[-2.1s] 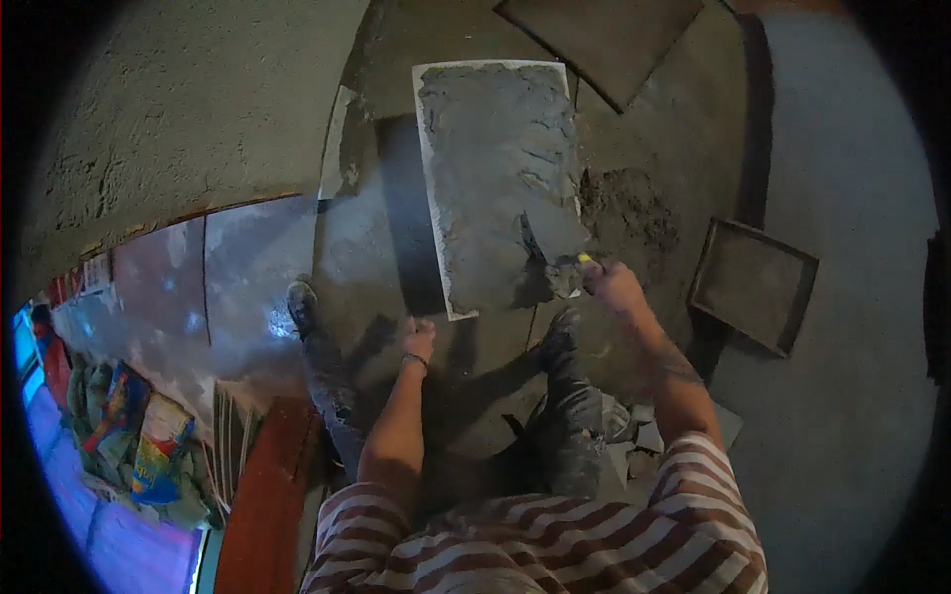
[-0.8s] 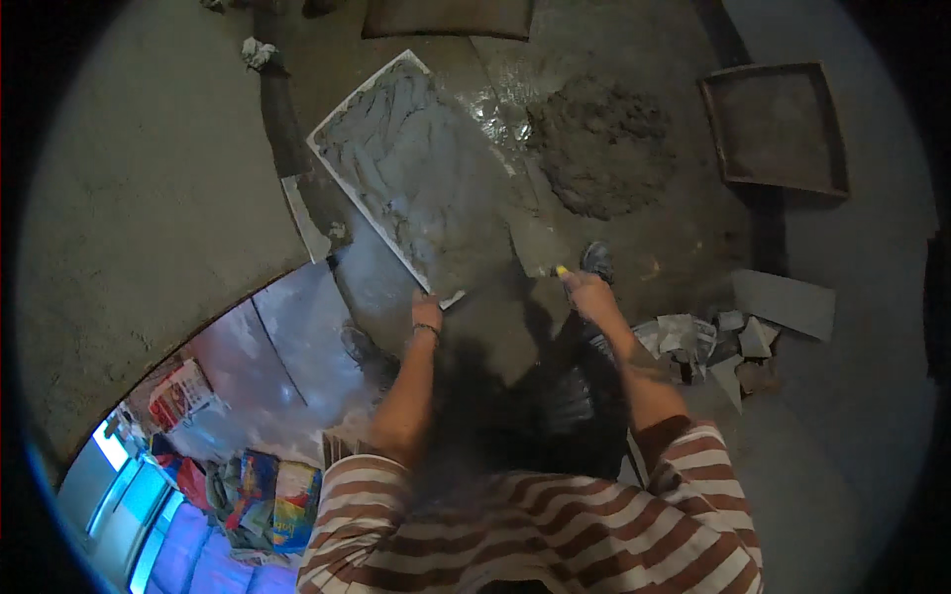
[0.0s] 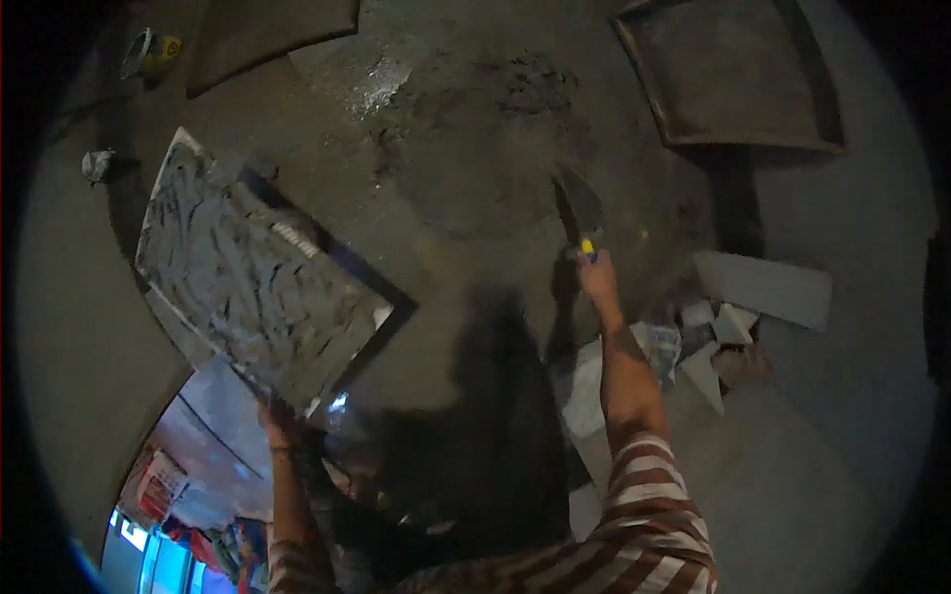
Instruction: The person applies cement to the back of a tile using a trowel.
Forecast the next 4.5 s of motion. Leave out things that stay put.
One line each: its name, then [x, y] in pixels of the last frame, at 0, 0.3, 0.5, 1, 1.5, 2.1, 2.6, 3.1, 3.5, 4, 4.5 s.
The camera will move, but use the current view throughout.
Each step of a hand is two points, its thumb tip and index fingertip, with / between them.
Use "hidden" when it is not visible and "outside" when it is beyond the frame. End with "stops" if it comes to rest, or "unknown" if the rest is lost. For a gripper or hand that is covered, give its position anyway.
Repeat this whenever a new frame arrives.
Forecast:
white rectangular tile coated with cement: [253, 279] [285, 281] [294, 281] [305, 272] [296, 268] [279, 267] [297, 267] [292, 274] [314, 262] [294, 269] [262, 287]
trowel with yellow and blue handle: [581, 220] [571, 265] [559, 243] [549, 177] [264, 304] [443, 200] [548, 224] [571, 236] [550, 188] [511, 203] [307, 342]
left hand: [299, 390]/[310, 379] [301, 393]/[318, 382] [289, 392]/[313, 381] [313, 382]/[325, 371] [374, 349]/[360, 343] [327, 355]/[353, 348] [303, 377]/[324, 373] [300, 379]/[325, 374] [301, 378]/[328, 376] [317, 369]/[334, 363] [326, 360]/[345, 357]
right hand: [607, 262]/[617, 270] [573, 278]/[579, 276] [546, 266]/[549, 256] [540, 236]/[548, 242] [271, 328]/[286, 313] [439, 262]/[454, 258] [545, 245]/[557, 251] [581, 256]/[586, 255] [529, 217]/[534, 216] [499, 255]/[505, 259] [336, 387]/[347, 376]

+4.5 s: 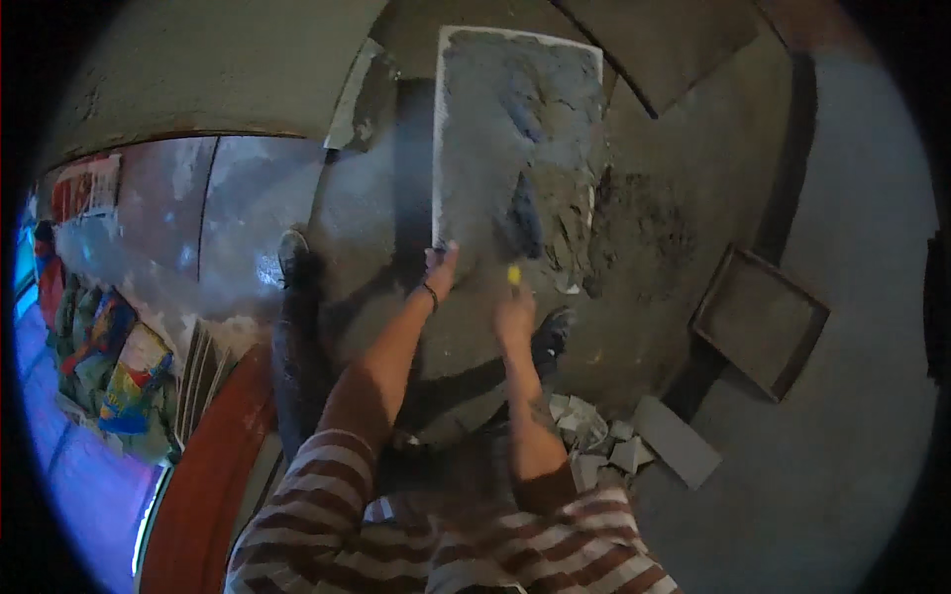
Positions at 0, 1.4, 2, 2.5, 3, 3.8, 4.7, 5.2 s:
white rectangular tile coated with cement: [516, 156] [529, 182] [525, 189] [546, 192] [545, 185] [557, 177] [525, 165] [534, 168]
trowel with yellow and blue handle: [520, 238] [511, 306] [496, 363] [570, 322] [572, 360] [590, 321] [592, 271] [578, 252]
left hand: [464, 246]/[445, 249] [448, 247]/[452, 260] [445, 245]/[439, 254] [468, 244]/[456, 252] [463, 263]/[455, 249] [462, 236]/[463, 254] [458, 246]/[452, 260] [463, 247]/[451, 250]
right hand: [516, 292]/[522, 290] [517, 318]/[525, 310] [481, 374]/[484, 373] [552, 334]/[551, 332] [562, 385]/[560, 390] [587, 356]/[595, 357] [612, 304]/[613, 305] [604, 272]/[611, 282]

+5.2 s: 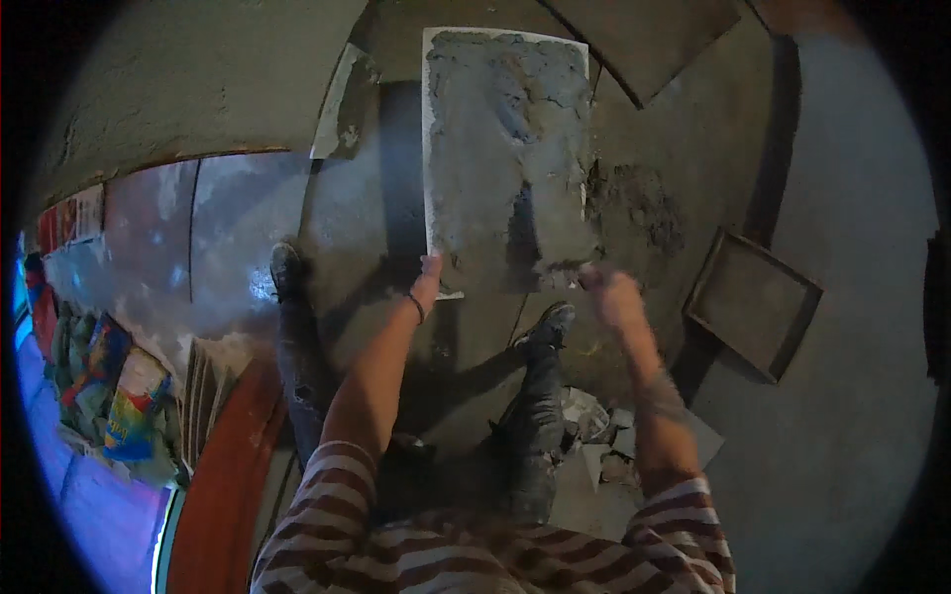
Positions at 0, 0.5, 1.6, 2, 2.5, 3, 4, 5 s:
white rectangular tile coated with cement: [507, 160] [506, 157] [510, 153] [511, 152] [517, 156] [532, 148] [517, 156] [524, 172]
trowel with yellow and blue handle: [560, 245] [533, 190] [524, 148] [542, 109] [564, 123] [521, 120] [564, 173] [558, 297]
right hand: [588, 263]/[596, 272] [566, 197]/[578, 225] [539, 165]/[554, 174] [572, 140]/[588, 146] [589, 131]/[585, 154] [524, 128]/[518, 137] [571, 201]/[560, 220] [569, 324]/[574, 325]

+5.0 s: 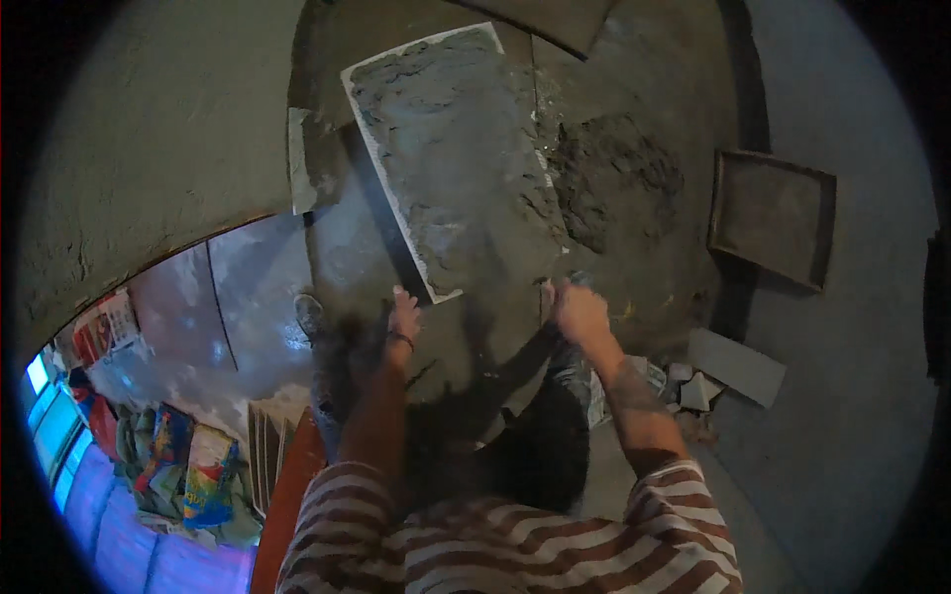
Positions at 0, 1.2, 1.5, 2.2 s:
white rectangular tile coated with cement: [458, 160] [452, 147] [438, 159] [416, 209]
left hand: [397, 286]/[409, 285] [369, 223]/[392, 220] [372, 223]/[394, 221] [344, 248]/[361, 255]
right hand: [554, 286]/[562, 286] [555, 156]/[532, 170] [561, 155]/[531, 162] [490, 104]/[479, 130]

